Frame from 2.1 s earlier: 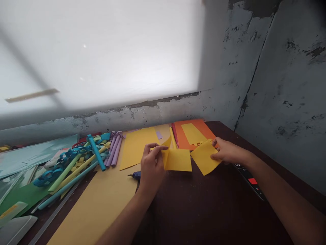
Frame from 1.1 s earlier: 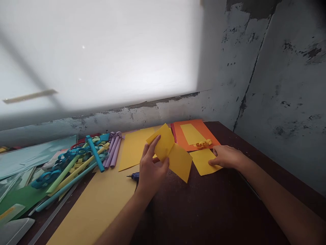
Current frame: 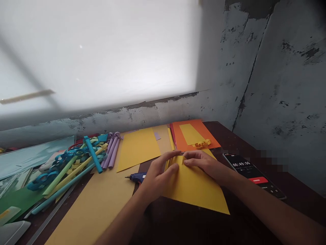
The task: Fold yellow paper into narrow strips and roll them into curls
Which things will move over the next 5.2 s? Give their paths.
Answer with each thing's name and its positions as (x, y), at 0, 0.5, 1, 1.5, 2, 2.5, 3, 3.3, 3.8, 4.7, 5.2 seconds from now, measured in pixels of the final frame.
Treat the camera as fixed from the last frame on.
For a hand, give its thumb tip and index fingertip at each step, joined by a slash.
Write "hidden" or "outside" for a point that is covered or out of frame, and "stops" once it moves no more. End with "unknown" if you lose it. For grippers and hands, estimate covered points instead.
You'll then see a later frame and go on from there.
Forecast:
yellow paper sheet: (191, 185) (186, 188) (185, 188) (183, 187) (185, 187) (185, 189) (185, 192) (184, 192) (184, 185) (177, 166) (179, 159)
left hand: (177, 163)/(183, 152) (180, 164)/(182, 168) (180, 163)/(181, 167) (174, 166)/(181, 163) (179, 164)/(180, 166) (179, 162)/(181, 168) (179, 169)/(179, 176) (178, 171)/(179, 178) (176, 165)/(176, 171) (164, 156)/(163, 155) (165, 156)/(167, 154)
right hand: (183, 161)/(183, 165) (184, 165)/(190, 172) (182, 165)/(184, 173) (181, 164)/(182, 170) (181, 163)/(182, 171) (181, 164)/(182, 172) (183, 169)/(183, 176) (183, 170)/(184, 178) (181, 163)/(181, 170) (188, 157)/(185, 153) (188, 152)/(186, 150)

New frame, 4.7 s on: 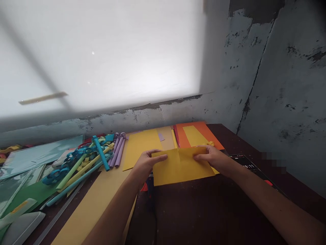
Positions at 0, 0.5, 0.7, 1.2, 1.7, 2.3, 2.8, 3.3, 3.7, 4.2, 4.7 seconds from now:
yellow paper sheet: (181, 166) (183, 160) (184, 158) (182, 156) (181, 157) (181, 159) (182, 161) (180, 161) (179, 158) (180, 159) (174, 153)
left hand: (168, 156)/(168, 156) (170, 156)/(172, 154) (172, 154)/(173, 152) (171, 157)/(173, 153) (172, 158)/(173, 151) (171, 160)/(172, 152) (171, 162)/(172, 155) (172, 158)/(173, 151) (171, 156)/(171, 150) (171, 160)/(172, 152) (170, 160)/(170, 148)
right hand: (192, 157)/(189, 154) (192, 153)/(190, 151) (193, 150)/(192, 147) (192, 153)/(191, 148) (191, 153)/(190, 149) (190, 155)/(190, 151) (190, 153)/(189, 151) (189, 153)/(188, 150) (189, 150)/(188, 148) (191, 158)/(189, 152) (193, 155)/(190, 145)

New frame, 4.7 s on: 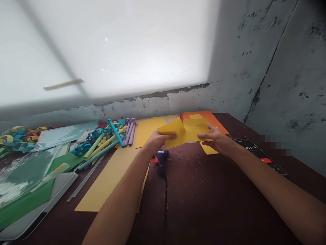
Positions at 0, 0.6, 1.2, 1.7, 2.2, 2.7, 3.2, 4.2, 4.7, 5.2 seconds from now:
yellow paper sheet: (181, 132) (182, 130) (181, 129) (180, 130) (180, 130) (162, 124) (153, 123) (151, 121) (157, 122) (187, 134)
small yellow paper square: hidden hidden hidden hidden hidden (209, 125) (211, 140) (208, 144) (205, 149) (205, 149)
left hand: (178, 137)/(177, 129) (178, 136)/(177, 133) (178, 135)/(177, 130) (178, 136)/(177, 131) (177, 134)/(176, 130) (168, 129)/(165, 125) (151, 121)/(150, 123) (155, 125)/(155, 124) (164, 126)/(162, 126) (182, 136)/(183, 137)
right hand: (198, 134)/(196, 126) (196, 135)/(195, 128) (196, 132)/(197, 127) (195, 133)/(195, 129) (196, 130)/(195, 128) (203, 127)/(204, 124) (213, 139)/(212, 133) (209, 143)/(213, 139) (204, 134)/(208, 137) (192, 137)/(194, 140)

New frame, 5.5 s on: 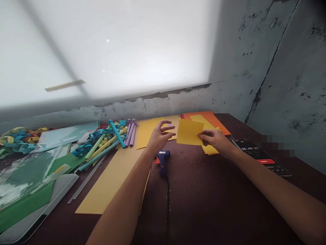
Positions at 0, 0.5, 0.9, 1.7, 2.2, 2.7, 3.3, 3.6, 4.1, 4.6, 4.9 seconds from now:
yellow paper sheet: (190, 132) (190, 144) (190, 142) (187, 142) (187, 142) (187, 142) (188, 140) (188, 142) (189, 154) (189, 155) (193, 156)
left hand: (176, 134)/(172, 124) (183, 146)/(185, 133) (185, 143)/(185, 141) (187, 144)/(188, 137) (186, 142)/(187, 136) (185, 142)/(187, 136) (181, 138)/(181, 134) (181, 139)/(181, 135) (181, 153)/(183, 153) (181, 156)/(186, 153) (184, 155)/(186, 157)
right hand: (196, 135)/(198, 140) (194, 138)/(193, 137) (194, 138)/(189, 137) (193, 141)/(190, 136) (194, 140)/(191, 136) (194, 139)/(191, 135) (194, 137)/(193, 136) (194, 138)/(194, 138) (197, 151)/(194, 151) (197, 152)/(190, 148) (196, 152)/(191, 150)

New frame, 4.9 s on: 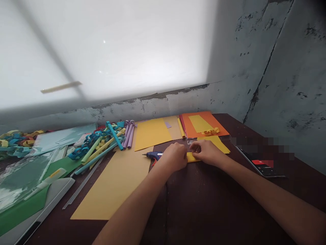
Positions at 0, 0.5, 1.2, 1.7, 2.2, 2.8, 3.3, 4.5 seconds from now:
yellow paper sheet: (192, 157) (195, 156) hidden hidden (190, 158) (193, 157) (185, 146) (185, 150)
left hand: (183, 157)/(184, 159) (189, 161)/(190, 159) (189, 162)/(190, 159) (186, 161)/(188, 160) (180, 165)/(187, 161) (189, 164)/(188, 159) (182, 143)/(182, 147) (182, 146)/(181, 149)
right hand: (195, 154)/(190, 152) (194, 156)/(191, 156) (195, 158)/(194, 161) (190, 160)/(192, 161) (199, 160)/(192, 160) (207, 158)/(192, 158) (194, 139)/(192, 138) (189, 142)/(188, 143)

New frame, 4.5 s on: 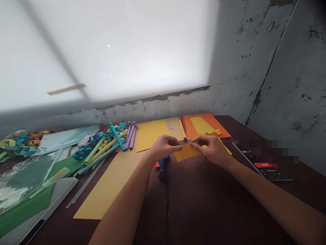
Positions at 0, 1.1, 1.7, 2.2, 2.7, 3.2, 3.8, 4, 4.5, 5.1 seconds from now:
left hand: (184, 148)/(182, 150) (184, 145)/(183, 146) (184, 144)/(182, 145) (188, 157)/(193, 140) (186, 141)/(184, 146) (186, 149)/(185, 146) (179, 154)/(185, 149) (177, 154)/(184, 150) (190, 161)/(187, 155) (185, 164)/(187, 159)
right hand: (191, 143)/(190, 145) (190, 145)/(189, 148) (193, 143)/(192, 146) (193, 142)/(192, 146) (195, 136)/(191, 148) (193, 149)/(189, 146) (197, 154)/(188, 149) (198, 153)/(191, 150) (200, 149)/(196, 149) (198, 149)/(193, 148)

